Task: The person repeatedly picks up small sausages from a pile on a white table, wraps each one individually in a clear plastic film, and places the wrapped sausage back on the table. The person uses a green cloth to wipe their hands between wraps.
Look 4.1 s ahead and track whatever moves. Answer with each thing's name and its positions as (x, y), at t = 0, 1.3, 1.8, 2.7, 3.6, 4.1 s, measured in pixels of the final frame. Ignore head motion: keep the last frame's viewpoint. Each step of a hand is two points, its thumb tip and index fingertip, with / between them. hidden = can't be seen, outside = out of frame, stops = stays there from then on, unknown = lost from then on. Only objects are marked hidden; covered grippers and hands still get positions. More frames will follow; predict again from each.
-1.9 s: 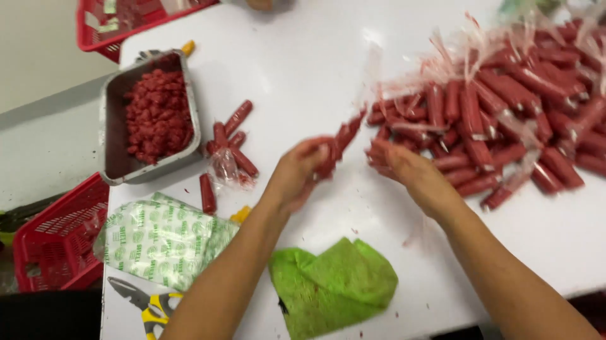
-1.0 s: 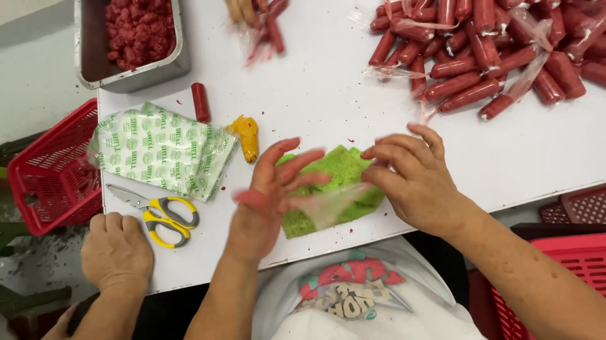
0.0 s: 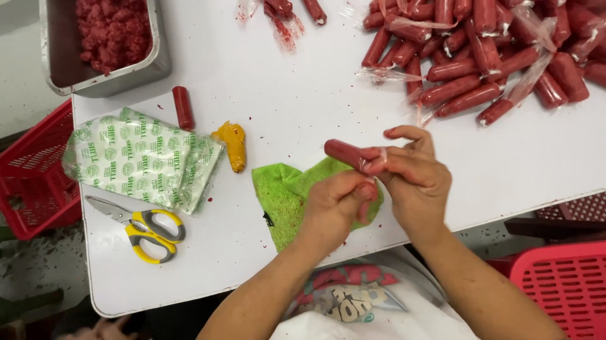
red sausage in clear film: (348, 155) hidden (440, 26) (434, 26) stops
red sausage in clear film: hidden outside outside (307, 161) (347, 192) (325, 200)
left hand: (363, 186)/(369, 194) (346, 187)/(350, 189) outside (312, 127)/(335, 137) (332, 249)/(331, 258) (313, 176)/(328, 164)
right hand: (372, 165)/(368, 169) (352, 198)/(335, 191) (443, 49)/(448, 2) (316, 162)/(316, 173) (353, 232)/(339, 239) (360, 180)/(355, 174)

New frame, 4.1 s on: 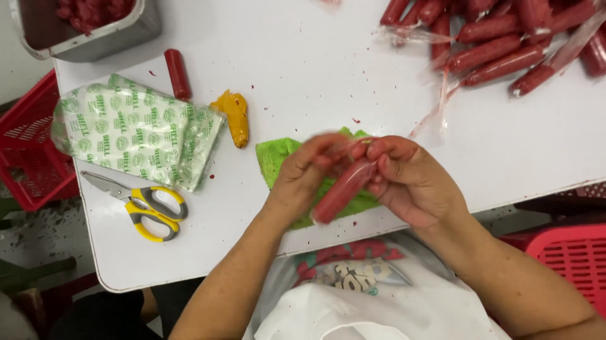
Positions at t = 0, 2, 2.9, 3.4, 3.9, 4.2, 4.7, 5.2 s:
red sausage in clear film: hidden (225, 184) (357, 158) (353, 225) (357, 161) (353, 166) (361, 145) outside
left hand: (323, 157)/(339, 143) (212, 171)/(227, 174) (240, 196)/(296, 159) (356, 196)/(358, 200) (358, 168)/(344, 160) (375, 170)/(346, 161) (374, 132)/(385, 131) outside
right hand: (376, 162)/(370, 156) outside (354, 169)/(353, 171) (406, 214)/(402, 220) (366, 167)/(360, 177) (364, 165)/(350, 161) (362, 140)/(367, 124) outside

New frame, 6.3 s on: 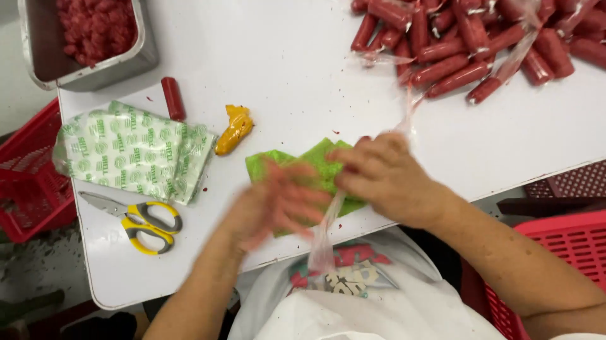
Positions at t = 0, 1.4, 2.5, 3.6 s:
red sausage in clear film: (356, 159) (326, 196) (351, 185) outside
left hand: (269, 171)/(314, 171) (336, 213)/(310, 193) (331, 187)/(339, 189) (324, 162)/(328, 146)
right hand: (340, 188)/(341, 184) (329, 188)/(335, 206) (338, 192)/(319, 175) outside

